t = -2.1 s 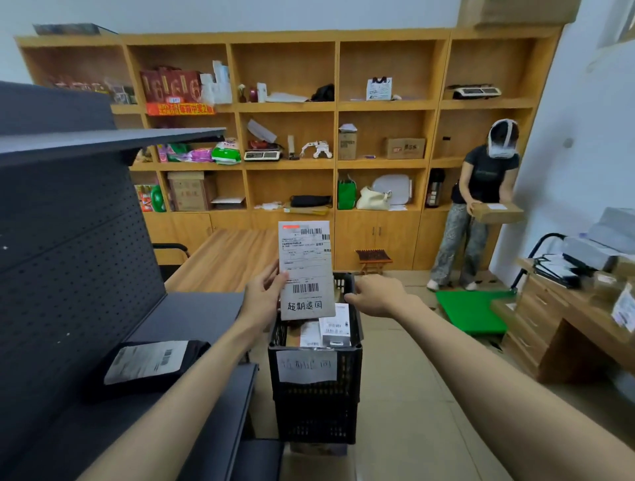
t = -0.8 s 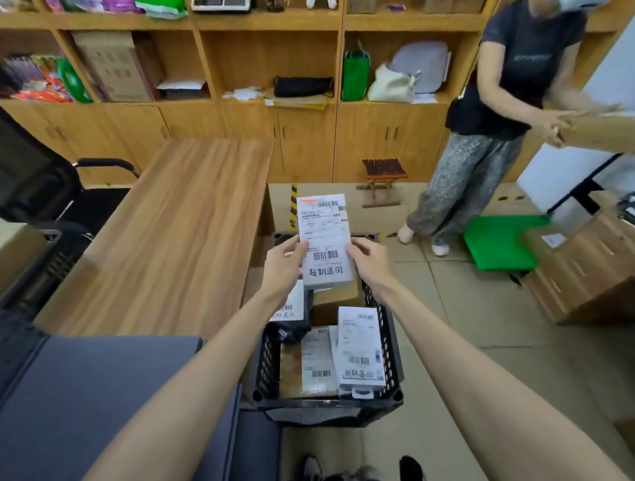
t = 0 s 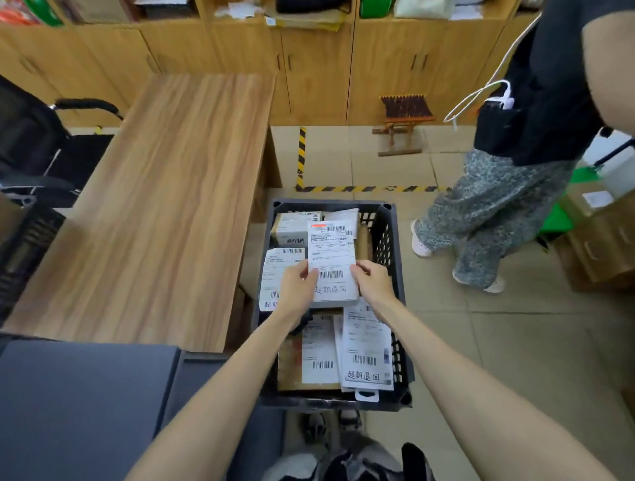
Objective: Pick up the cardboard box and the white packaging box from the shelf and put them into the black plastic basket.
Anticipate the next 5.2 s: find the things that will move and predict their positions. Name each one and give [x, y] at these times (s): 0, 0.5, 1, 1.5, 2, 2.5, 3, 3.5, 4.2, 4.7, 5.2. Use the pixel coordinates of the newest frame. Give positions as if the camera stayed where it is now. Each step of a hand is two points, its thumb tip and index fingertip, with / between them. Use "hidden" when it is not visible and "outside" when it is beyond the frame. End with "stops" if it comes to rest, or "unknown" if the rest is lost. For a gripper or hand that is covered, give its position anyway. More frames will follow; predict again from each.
white box with orange-marked label: [331, 263] [327, 264] [326, 272] [324, 269] [327, 274] [327, 284] [327, 284] [327, 284] hidden hidden hidden
left hand: [316, 271]/[325, 267] [316, 276]/[319, 265] [314, 282]/[320, 272] [311, 276]/[316, 269] [315, 285]/[320, 276] [323, 199]/[318, 197] [215, 107]/[188, 115] unknown
right hand: [354, 267]/[345, 268] [348, 271]/[339, 266] [348, 280]/[342, 288] [342, 278]/[334, 278] [347, 283]/[337, 284] [354, 196]/[359, 208] [278, 85]/[302, 100] outside unknown

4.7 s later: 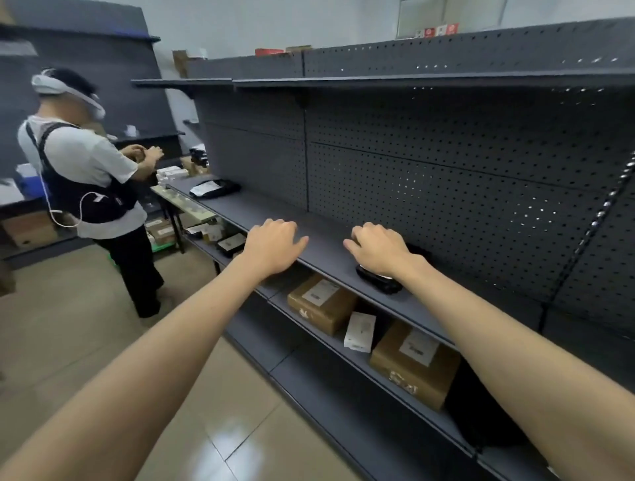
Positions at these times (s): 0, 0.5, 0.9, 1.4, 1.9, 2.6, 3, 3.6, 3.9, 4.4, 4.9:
left hand: [307, 235]/[291, 233] [276, 226]/[264, 226] [288, 228]/[282, 225] [295, 241]/[293, 240] [281, 274]/[277, 277] [299, 294]/[296, 295] [298, 293]/[299, 295] [279, 309]/[285, 305] [279, 310]/[284, 307] [281, 306]/[287, 305] [291, 291]/[292, 296]
right hand: [348, 236]/[358, 240] [301, 224]/[310, 227] [302, 226]/[310, 231] [309, 245]/[317, 252] [301, 280]/[304, 289] [331, 311]/[339, 321] [329, 313]/[338, 317] [311, 334]/[317, 332] [311, 335]/[316, 334] [313, 331]/[314, 331] [322, 313]/[322, 318]

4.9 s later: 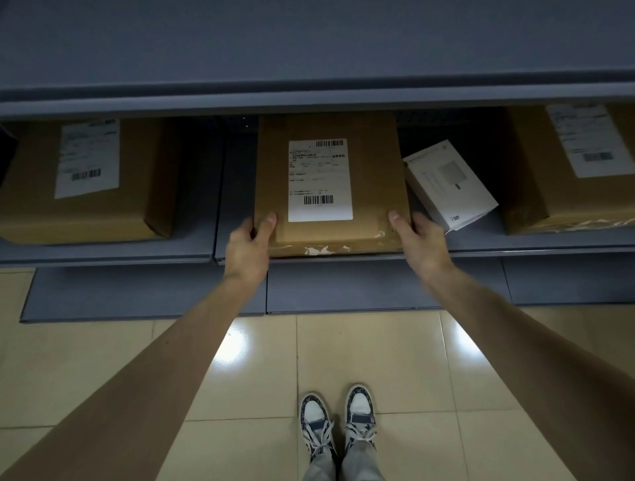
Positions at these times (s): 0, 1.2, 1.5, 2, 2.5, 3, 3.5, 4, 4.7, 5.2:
flat white box with hang tab: [449, 185] [449, 185] [449, 185] [449, 182] [463, 195] [482, 197] [468, 200] [450, 204] [454, 224] [449, 238]
left hand: [273, 213]/[275, 218] [392, 193]/[380, 171] [450, 206]/[435, 188] [459, 232]/[444, 197] [462, 228]/[446, 217] [489, 220]/[474, 242] [473, 214]/[466, 180] [442, 222]/[428, 195] [433, 247]/[429, 226] [431, 262]/[427, 240]
right hand: [393, 211]/[389, 219] [442, 196]/[454, 176] [485, 201]/[494, 183] [475, 200]/[490, 181] [480, 210]/[478, 216] [518, 214]/[509, 203] [495, 218]/[480, 219] [479, 222]/[474, 230] [482, 251]/[476, 241] [481, 263]/[475, 250]

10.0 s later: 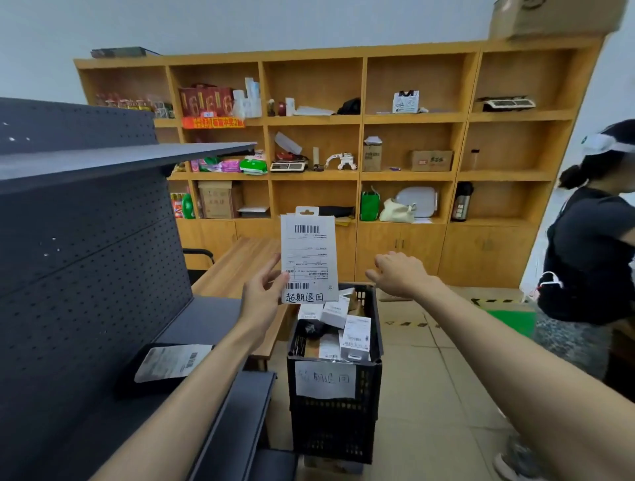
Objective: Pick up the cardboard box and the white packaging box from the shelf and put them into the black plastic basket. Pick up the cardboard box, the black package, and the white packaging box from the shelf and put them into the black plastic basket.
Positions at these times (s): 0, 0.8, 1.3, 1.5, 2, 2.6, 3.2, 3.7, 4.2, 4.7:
flat white box with hang tab: [309, 258] [326, 223] [350, 223] [354, 229] [346, 257] [342, 271] [341, 272] [341, 269] [343, 264] [343, 264]
left hand: [285, 275]/[280, 251] [315, 239]/[312, 228] [337, 237]/[335, 232] [342, 244]/[341, 239] [337, 275]/[340, 272] [331, 288]/[336, 285] [333, 289]/[332, 287] [332, 283]/[333, 286] [328, 218]/[323, 221] [258, 220]/[249, 227]
right hand: [364, 269]/[378, 272] [364, 243]/[373, 248] [367, 235]/[370, 242] [366, 244]/[364, 249] [356, 272]/[358, 271] [349, 279]/[346, 284] [348, 276]/[345, 281] [350, 273]/[352, 283] [340, 218]/[344, 224] [272, 217]/[273, 219]

